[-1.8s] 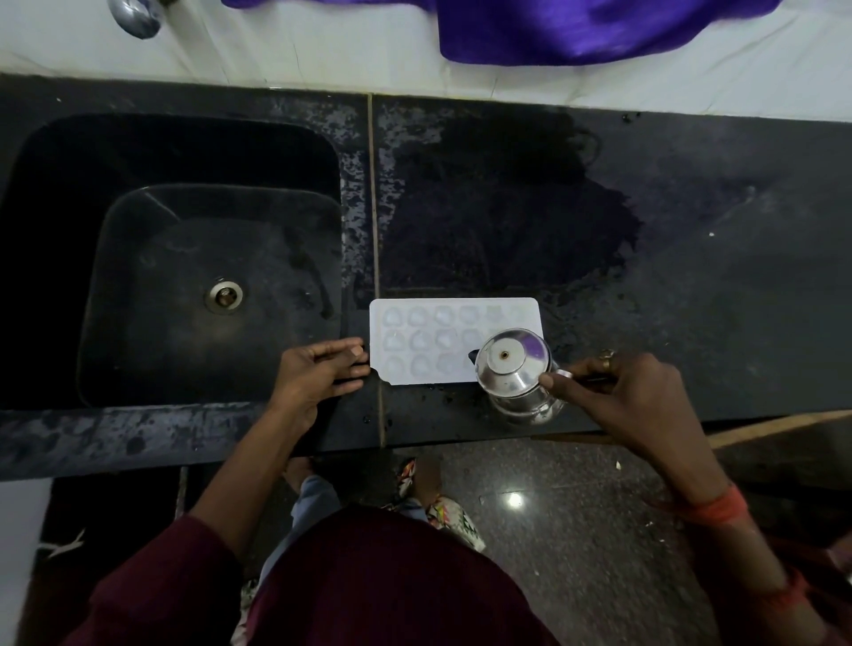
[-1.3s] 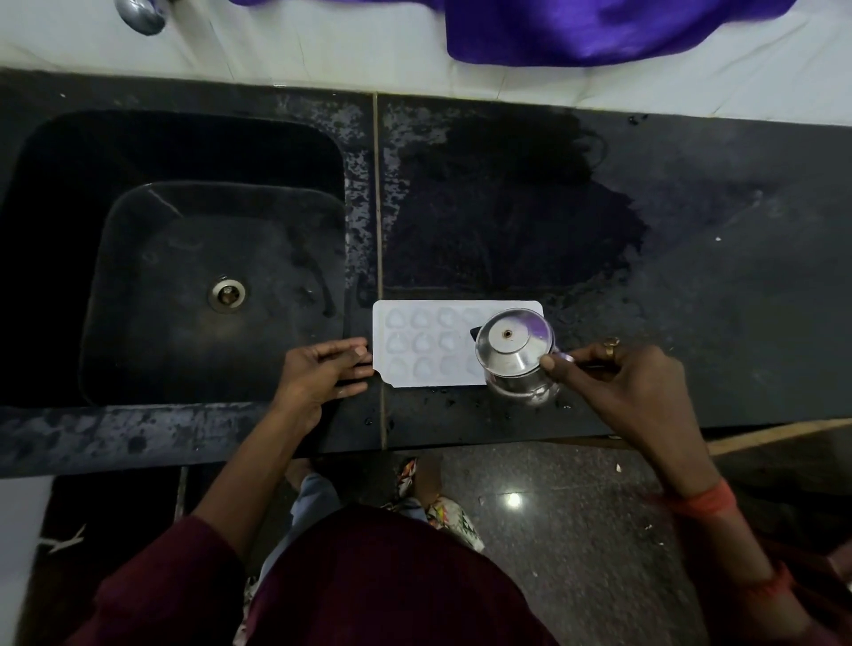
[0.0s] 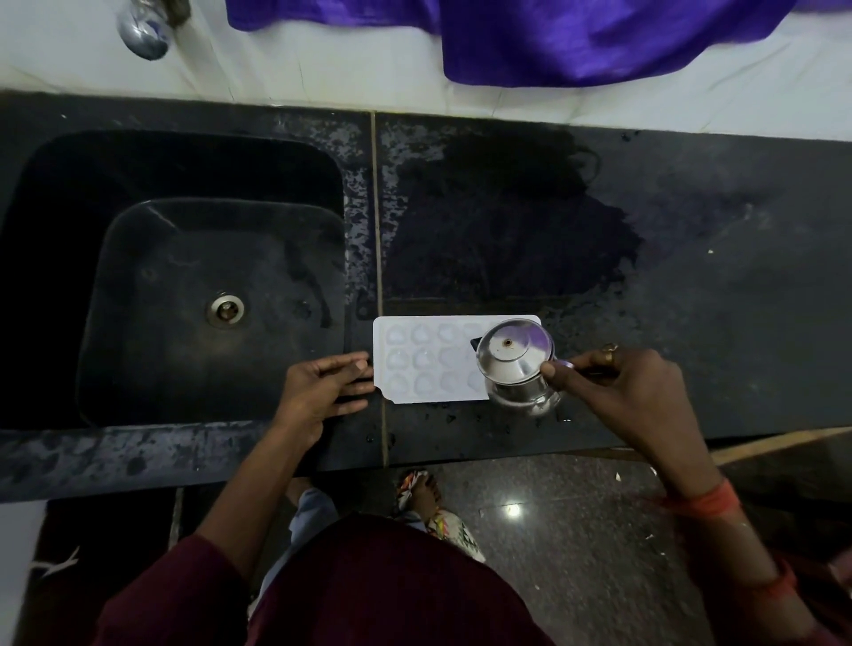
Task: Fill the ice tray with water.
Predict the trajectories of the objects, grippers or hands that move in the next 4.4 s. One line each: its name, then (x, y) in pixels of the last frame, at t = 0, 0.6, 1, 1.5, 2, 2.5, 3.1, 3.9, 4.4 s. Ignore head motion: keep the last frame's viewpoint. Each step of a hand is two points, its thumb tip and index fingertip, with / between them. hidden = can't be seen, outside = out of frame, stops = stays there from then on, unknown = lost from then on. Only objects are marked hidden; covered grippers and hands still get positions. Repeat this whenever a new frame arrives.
small steel pot with lid and spout: (518, 365) (515, 352) (516, 350) (513, 348) (495, 336) (486, 342) stops
right hand: (545, 364)/(558, 372) (535, 344)/(549, 349) (538, 341)/(551, 347) (534, 340)/(548, 345) (523, 330)/(533, 342) (508, 333)/(521, 343) (502, 332)/(518, 337) (502, 330)/(518, 338) (513, 339)/(524, 346)

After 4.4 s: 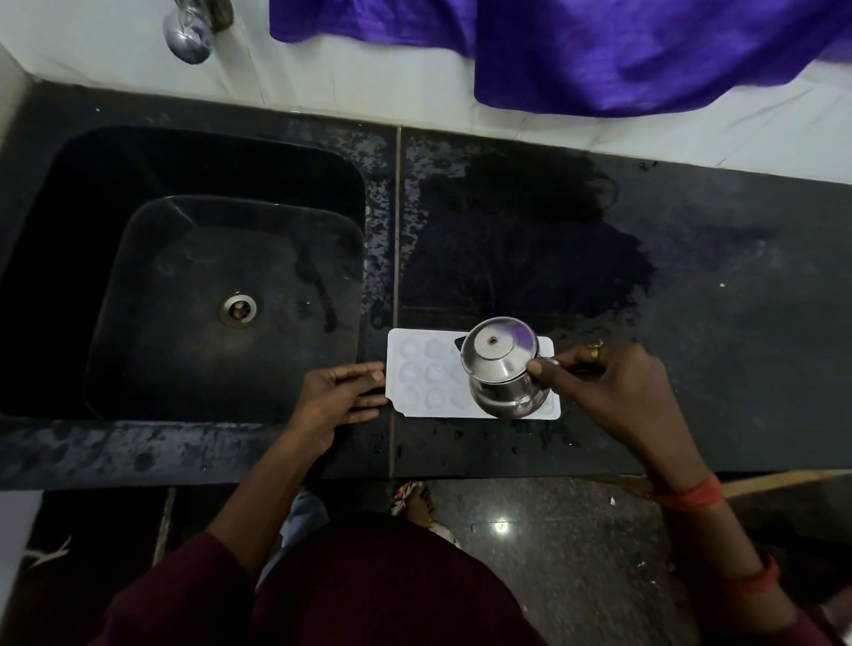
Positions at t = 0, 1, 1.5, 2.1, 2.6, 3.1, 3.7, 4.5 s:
small steel pot with lid and spout: (505, 366) (504, 386) (504, 389) (507, 386) (508, 401) (504, 410) (503, 414) (482, 410)
right hand: (532, 363)/(542, 370) (525, 384)/(539, 387) (525, 385)/(538, 390) (533, 386)/(544, 387) (533, 403)/(547, 405) (527, 412)/(541, 413) (523, 418)/(539, 417) (505, 415)/(520, 418)

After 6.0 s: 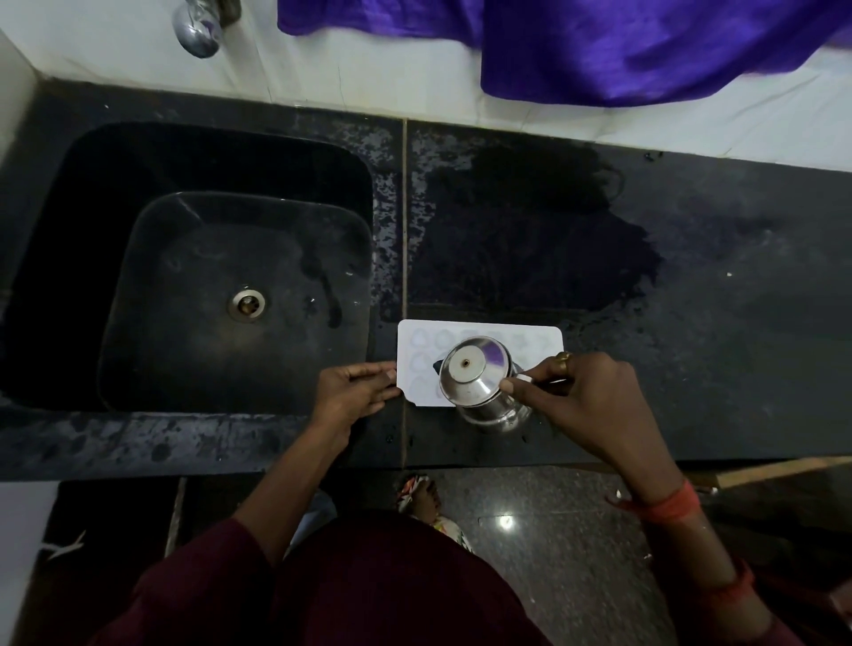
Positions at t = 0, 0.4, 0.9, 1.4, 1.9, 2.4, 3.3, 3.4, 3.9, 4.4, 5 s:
small steel pot with lid and spout: (483, 382) (478, 374) (479, 374) (482, 370) (482, 353) (478, 349) (480, 344) (479, 341) (485, 273) (473, 260) (471, 260)
right hand: (504, 382)/(521, 386) (495, 370)/(517, 377) (496, 374)/(515, 378) (500, 369)/(518, 378) (500, 346)/(518, 354) (493, 340)/(515, 348) (498, 338)/(516, 345) (498, 334)/(514, 340) (521, 282)/(517, 291) (503, 276)/(498, 280) (505, 282)/(507, 279)

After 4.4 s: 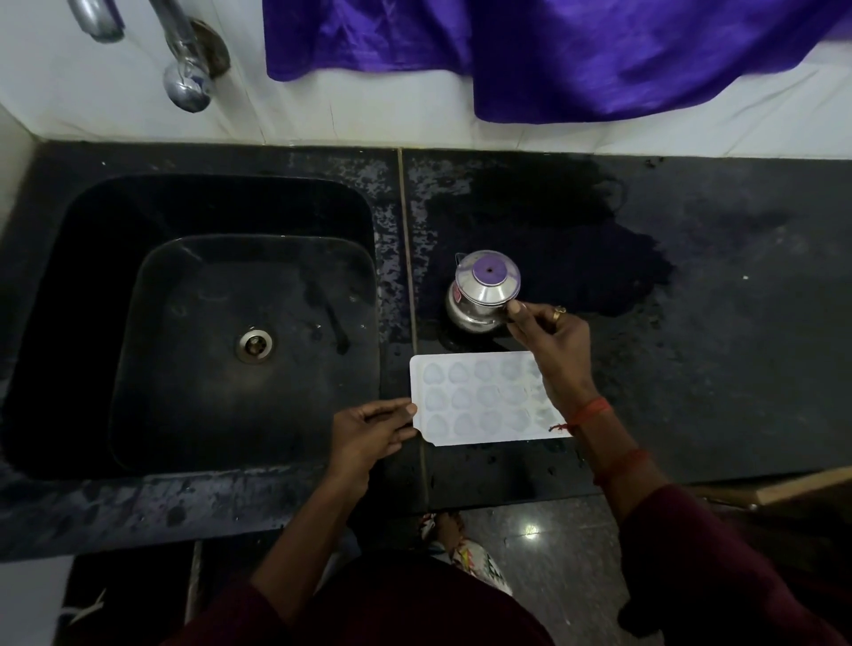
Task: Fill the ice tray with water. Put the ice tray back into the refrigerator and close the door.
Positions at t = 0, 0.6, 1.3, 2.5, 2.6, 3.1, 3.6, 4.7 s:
white plastic ice tray: (498, 397) (498, 397) (501, 397) (532, 415) (542, 420) (597, 456) (625, 495) outside
left hand: (417, 405)/(415, 401) (416, 406)/(414, 401) (410, 393)/(415, 387) (438, 401)/(440, 391) (447, 404)/(449, 394) (497, 428)/(498, 415) (531, 432)/(537, 421) outside
right hand: (514, 306)/(509, 309) (517, 311)/(518, 306) (595, 382)/(588, 376) (620, 418)/(613, 403) (630, 424)/(624, 409) (690, 472)/(682, 454) (722, 552)/(714, 532) outside

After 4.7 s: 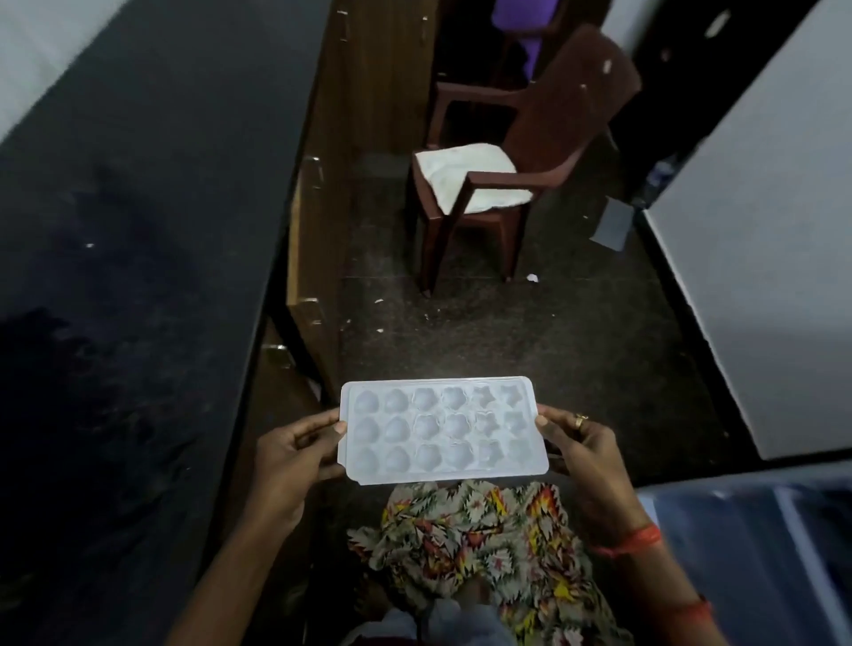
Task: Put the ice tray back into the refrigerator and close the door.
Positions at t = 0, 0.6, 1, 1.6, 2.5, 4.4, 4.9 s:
white plastic ice tray: (442, 429) (664, 457) (820, 503) outside outside hidden hidden
left hand: (346, 427)/(345, 413) (543, 413)/(544, 400) (674, 430)/(675, 417) (844, 478)/(843, 471) outside unknown
right hand: (540, 418)/(529, 408) (738, 496)/(726, 482) outside outside outside unknown

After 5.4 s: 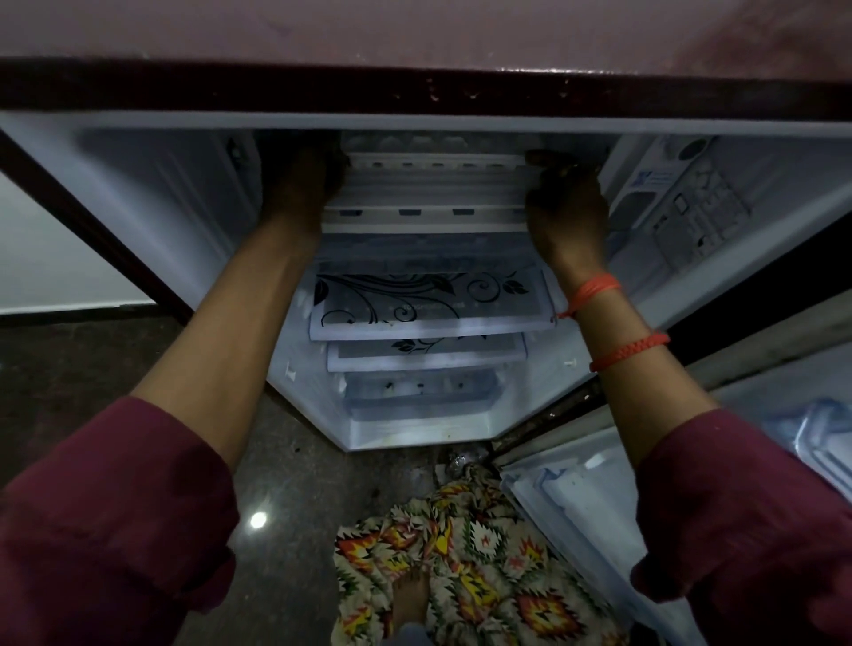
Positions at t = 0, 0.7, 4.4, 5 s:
white plastic ice tray: (437, 147) (451, 136) stops
left hand: (330, 142)/(341, 148) (433, 349)/(417, 314) unknown
right hand: (545, 192)/(532, 155) (564, 400)/(554, 365) unknown

